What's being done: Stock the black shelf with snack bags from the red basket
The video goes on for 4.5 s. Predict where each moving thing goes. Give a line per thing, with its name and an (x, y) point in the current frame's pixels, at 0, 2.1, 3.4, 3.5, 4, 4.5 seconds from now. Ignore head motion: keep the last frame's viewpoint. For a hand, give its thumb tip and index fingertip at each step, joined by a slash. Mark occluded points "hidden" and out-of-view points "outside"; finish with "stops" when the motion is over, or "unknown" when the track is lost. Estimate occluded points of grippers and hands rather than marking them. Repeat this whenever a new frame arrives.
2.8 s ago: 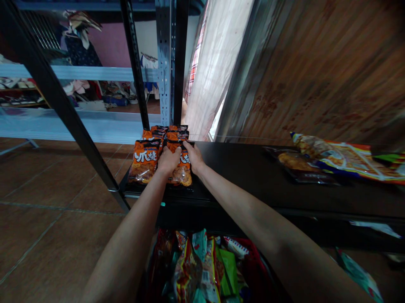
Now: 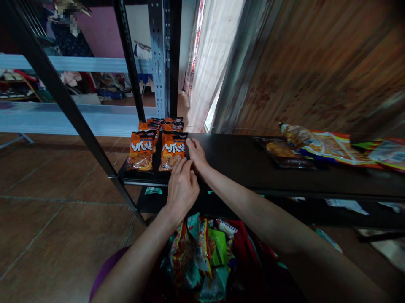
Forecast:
yellow and red striped snack bag: (180, 251) (187, 259) (190, 247) (192, 250) (197, 248) (193, 266)
teal snack bag: hidden outside (241, 281) (243, 278) (247, 287) (264, 272)
left hand: (192, 172)/(196, 161) (187, 257)/(186, 242) (188, 257)/(191, 239) (192, 265)/(197, 244) (186, 263)/(195, 245) (182, 264)/(193, 263)

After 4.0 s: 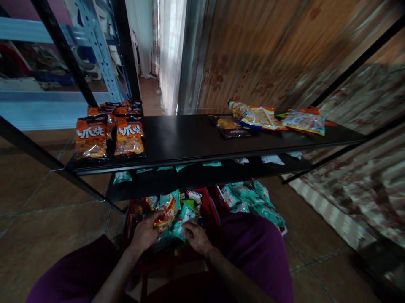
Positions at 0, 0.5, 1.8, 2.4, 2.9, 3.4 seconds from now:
yellow and red striped snack bag: (166, 215) (164, 229) (174, 221) (179, 221) (181, 214) (174, 219)
teal snack bag: (184, 222) (189, 206) (189, 206) hidden hidden hidden
left hand: (155, 229)/(163, 214) (151, 230)/(162, 227) (174, 220)/(169, 213) (174, 222)/(169, 215) (168, 216)/(166, 215) (167, 219)/(164, 211)
right hand: (186, 232)/(180, 229) (176, 247)/(175, 219) unknown

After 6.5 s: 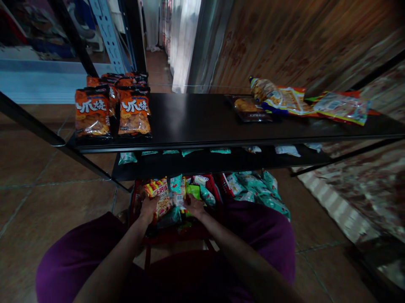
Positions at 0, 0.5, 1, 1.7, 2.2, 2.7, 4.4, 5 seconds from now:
yellow and red striped snack bag: (159, 198) (160, 198) (158, 193) (172, 199) (173, 201) (179, 212) (190, 192) (167, 188)
yellow and red striped snack bag: (179, 192) (193, 195) (191, 195) (190, 189) (188, 194) (182, 184) (192, 217) (188, 210)
left hand: (161, 195)/(158, 193) (161, 194)/(159, 193) (157, 190)/(154, 188) (169, 194)/(169, 192) (168, 189)/(168, 188) (170, 192)/(169, 191) (174, 201)/(175, 193) (164, 190)/(164, 188)
right hand: (184, 203)/(183, 195) (200, 201)/(200, 196) (189, 217)/(186, 200) (187, 192)/(183, 191) (184, 199)/(182, 194) (187, 190)/(187, 192) (202, 172)/(202, 175) (193, 183)/(190, 187)

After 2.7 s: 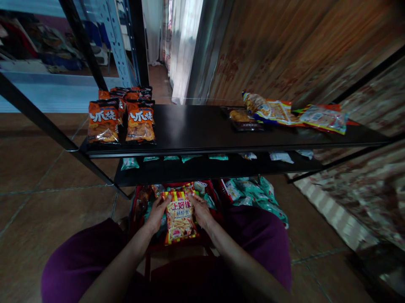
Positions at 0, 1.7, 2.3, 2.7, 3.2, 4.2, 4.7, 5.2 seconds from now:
yellow and red striped snack bag: (180, 216) (190, 196) (168, 192) (171, 196) (175, 202) (176, 199) (177, 202) (180, 204)
yellow and red striped snack bag: (182, 189) (192, 221) (188, 214) (193, 209) hidden hidden hidden hidden
left hand: (171, 197)/(170, 196) (175, 204)/(176, 197) (165, 194)/(165, 193) (166, 197)/(168, 194) (167, 199)/(170, 198) (170, 196)/(176, 194) (174, 200)/(173, 196) (170, 196)/(174, 195)
right hand: (187, 194)/(187, 197) (201, 178)/(201, 180) (193, 187)/(190, 192) (176, 216)/(180, 216) (176, 220)/(183, 222) (184, 204)/(186, 192) (188, 199)/(188, 198) (192, 207)/(191, 201)

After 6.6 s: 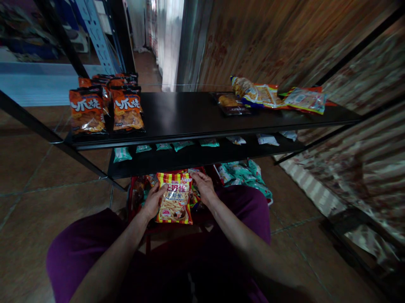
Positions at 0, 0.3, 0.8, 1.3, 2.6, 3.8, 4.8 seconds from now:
yellow and red striped snack bag: (174, 199) (177, 199) (177, 195) (177, 186) hidden hidden hidden
yellow and red striped snack bag: hidden hidden hidden (189, 184) (174, 186) (173, 193) (175, 191)
left hand: (168, 185)/(167, 182) (168, 187)/(167, 183) (169, 189)/(168, 184) (167, 187)/(162, 183) (155, 174)/(158, 170) unknown
right hand: (191, 174)/(191, 177) (190, 173)/(192, 177) (193, 173)/(192, 174) (187, 193)/(187, 183) (186, 199)/(189, 197) (194, 189)/(190, 186) (188, 171)/(192, 171)

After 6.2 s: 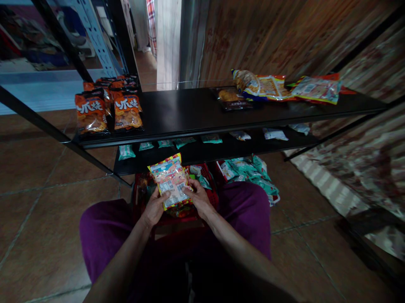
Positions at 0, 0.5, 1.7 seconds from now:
right hand: (182, 188)/(185, 182) (185, 192)/(186, 181) (183, 203)/(177, 188)

